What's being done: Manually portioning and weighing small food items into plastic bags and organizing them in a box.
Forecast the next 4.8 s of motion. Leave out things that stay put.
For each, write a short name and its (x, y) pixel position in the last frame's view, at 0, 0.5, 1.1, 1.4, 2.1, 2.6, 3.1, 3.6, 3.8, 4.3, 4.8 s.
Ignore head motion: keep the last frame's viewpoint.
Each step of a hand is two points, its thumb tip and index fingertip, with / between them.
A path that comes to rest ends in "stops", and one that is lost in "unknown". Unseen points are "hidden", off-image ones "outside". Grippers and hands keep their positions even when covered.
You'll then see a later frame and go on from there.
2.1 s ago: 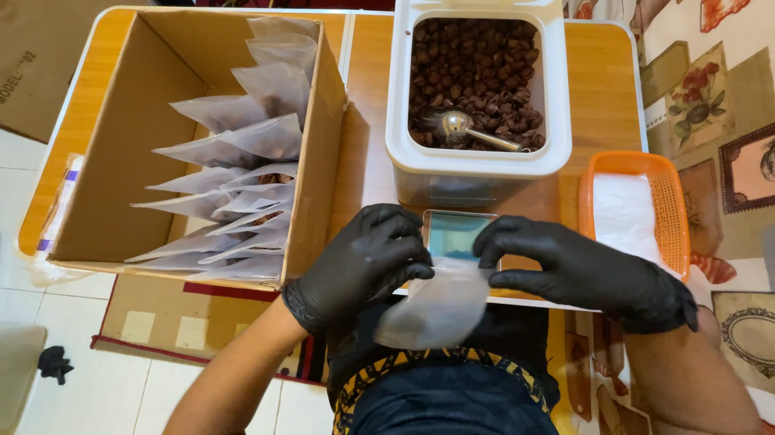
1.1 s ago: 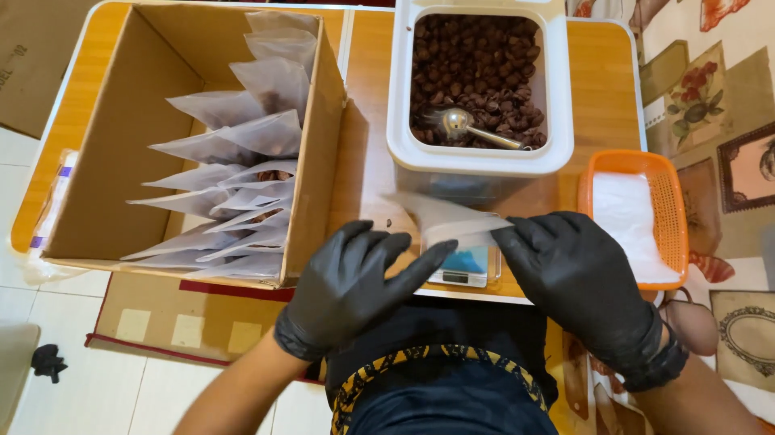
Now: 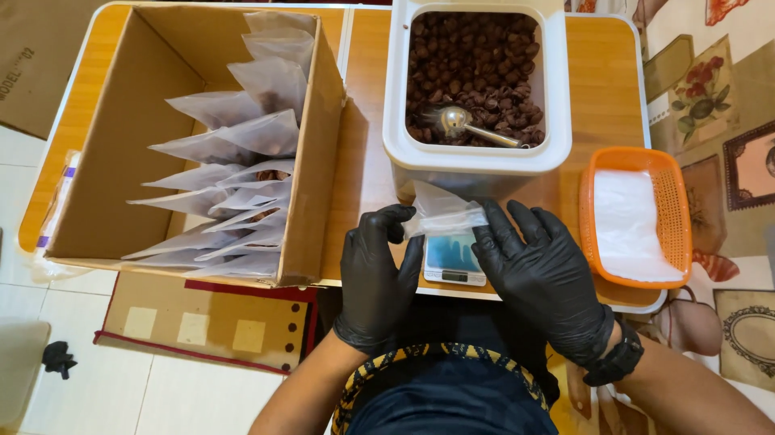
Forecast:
translucent plastic pouch: (443, 213) (432, 227) (420, 217) (439, 223) (443, 221) (443, 223) (442, 222) (446, 221) stops
left hand: (415, 234)/(404, 213) (389, 231)/(395, 225) (384, 233)/(394, 226) (414, 246)/(428, 242) (406, 235)/(413, 216) (409, 231)/(409, 235) (406, 230)/(406, 222) (407, 231)/(409, 233) (410, 232)/(410, 237) (411, 229)/(410, 239) (419, 234)/(422, 233)
right hand: (475, 240)/(481, 219) (470, 262)/(451, 240) (462, 259)/(459, 235) (453, 245)/(448, 219) (476, 225)/(479, 228) (472, 236)/(483, 247) (467, 231)/(481, 243) (470, 234)/(488, 253) (474, 229)/(489, 246) (478, 232)/(490, 248) (481, 228)/(488, 244)

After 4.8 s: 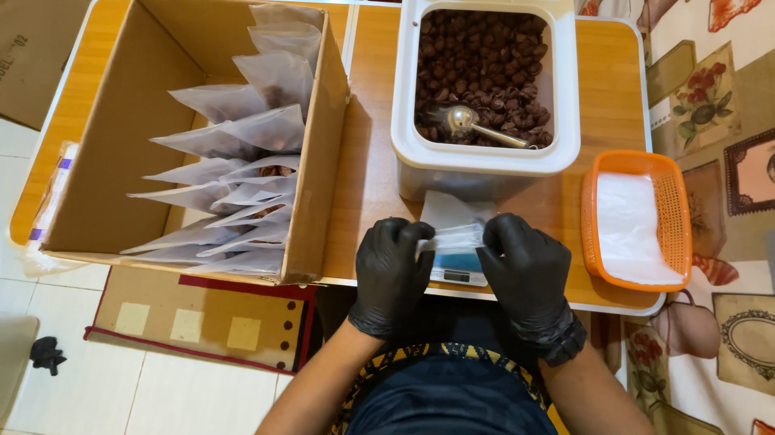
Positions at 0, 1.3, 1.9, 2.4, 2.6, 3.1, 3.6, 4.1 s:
translucent plastic pouch: (453, 224) (453, 239) (447, 249) (447, 245) (447, 243) (452, 250) (444, 241) (443, 270)
left hand: (424, 234)/(427, 233) (437, 230)/(440, 226) (427, 227)/(434, 222) (416, 232)/(422, 216) (417, 236)/(423, 222) (424, 242)/(432, 230) (442, 295)/(391, 231) (459, 285)/(431, 221)
right hand: (485, 229)/(492, 245) (471, 279)/(457, 244) (471, 287)/(470, 283) (473, 295)/(467, 280) (490, 284)/(473, 277) (494, 283)/(483, 278) (472, 289)/(473, 273) (530, 210)/(535, 192)

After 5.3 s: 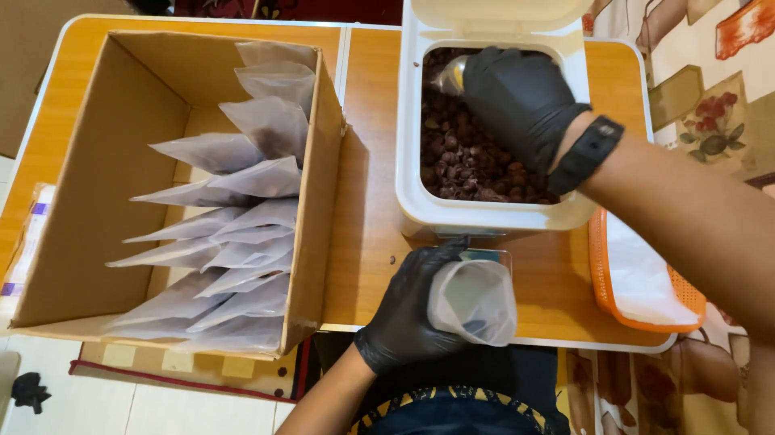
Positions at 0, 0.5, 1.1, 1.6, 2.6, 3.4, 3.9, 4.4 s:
translucent plastic pouch: (472, 301) (479, 275) (485, 271) (484, 267) stops
metal scoop: (452, 76) (435, 71) (499, 95) hidden hidden (475, 116) (478, 84) (459, 159)
left hand: (481, 334)/(461, 257) (482, 311)/(462, 215) (486, 309)/(468, 219) (486, 297)/(464, 217) (483, 296)/(462, 217) (484, 297)/(462, 216) (483, 296)/(463, 214) (486, 292)/(465, 206)
right hand: (496, 73)/(495, 71) (472, 97)/(457, 70) (550, 87)/(545, 108) (510, 129)/(511, 153) (520, 139)/(523, 158) (533, 106)/(529, 111) (510, 83)/(524, 83) (480, 148)/(507, 153)

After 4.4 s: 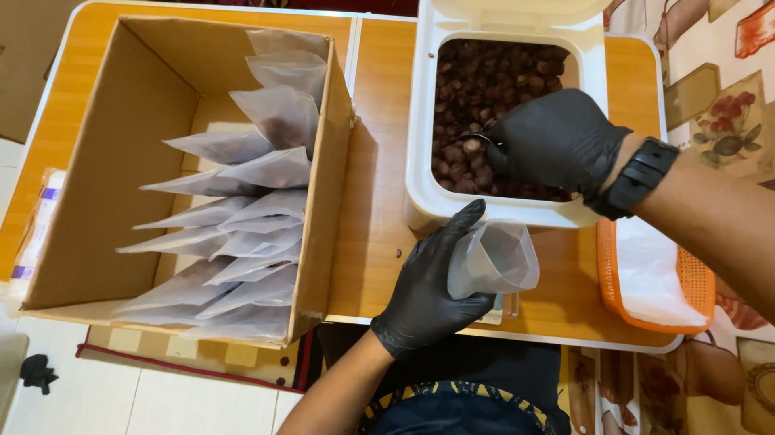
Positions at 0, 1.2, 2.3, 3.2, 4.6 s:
translucent plastic pouch: (493, 260) (491, 285) (466, 304) (453, 291) (431, 297)
metal scoop: (470, 155) (493, 123) (506, 262) (515, 221) (484, 264)
left hand: (497, 290)/(477, 203) (492, 318)/(476, 218) (443, 289)/(468, 271) (437, 280)/(463, 275) (414, 272)/(439, 243)
right hand: (492, 144)/(519, 150) (525, 92)/(547, 102) (499, 236)/(542, 228) (579, 168)/(618, 173) (523, 273)/(496, 249)

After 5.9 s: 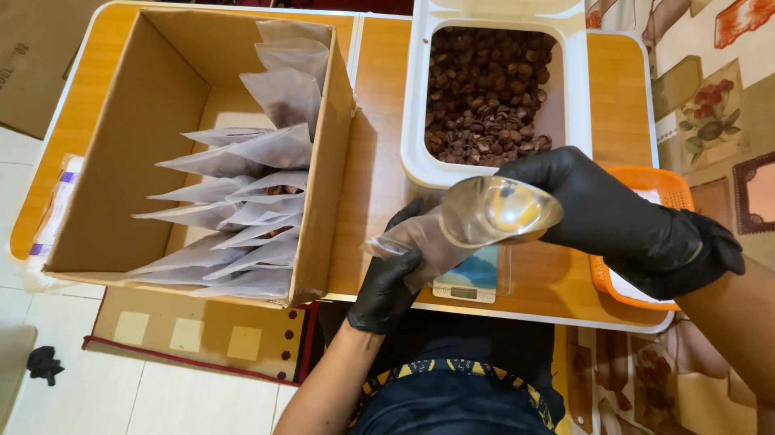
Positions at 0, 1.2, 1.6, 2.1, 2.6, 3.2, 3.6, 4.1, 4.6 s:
translucent plastic pouch: (424, 245) (415, 217) (421, 220) (451, 240) (457, 236) (459, 234) (458, 233) (457, 232) (452, 237)
metal scoop: (496, 213) (493, 221) (526, 175) (490, 63) (446, 82) (458, 129) (458, 125) (464, 127) (464, 122)
left hand: (420, 249)/(425, 205) (367, 235)/(405, 204) (360, 234)/(395, 209) (387, 233)/(423, 223) (402, 229)/(429, 218) (403, 221)/(427, 215) (402, 223)/(429, 214) (403, 222)/(430, 211) (397, 232)/(428, 220)
right hand: (491, 229)/(483, 214) (502, 230)/(480, 206) (520, 211)/(496, 155) (541, 53)/(540, 60) (484, 82)/(484, 88) (471, 126)/(494, 127) (474, 112)/(511, 129) (486, 110)/(511, 130) (488, 98)/(523, 119)

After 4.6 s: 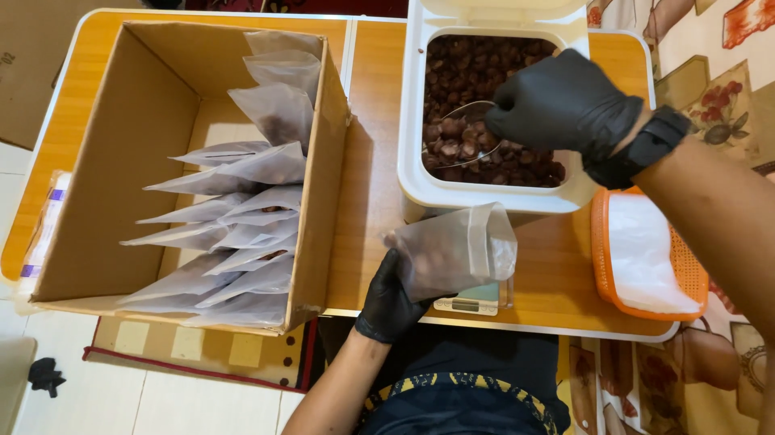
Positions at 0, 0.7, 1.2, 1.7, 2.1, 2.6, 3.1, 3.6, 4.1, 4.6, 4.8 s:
translucent plastic pouch: (453, 251) (422, 239) (428, 240) (425, 241) (424, 245) (442, 252) (457, 277) (472, 289) (505, 328) (502, 303) (492, 303)
metal scoop: (464, 135) (522, 182) (502, 205) (515, 127) (504, 168) (513, 174) stops
left hand: (397, 248)/(428, 233) (378, 254)/(397, 227) (383, 246)/(413, 229) (382, 255)/(421, 237) (382, 257)/(419, 240) (391, 259)/(430, 243) (399, 261)/(435, 245) (437, 266)/(436, 265) (478, 340)/(496, 267) (524, 353)/(525, 263) (517, 327)/(521, 268)
right hand: (488, 110)/(525, 131) (570, 147)/(589, 151) (595, 146)/(609, 189) (582, 130)/(577, 99) (552, 182)/(544, 161) (519, 297)/(493, 275) (525, 293)/(498, 273) (514, 276)/(516, 261) (548, 320)/(534, 295) (517, 296)/(507, 274) (510, 302)/(493, 281)

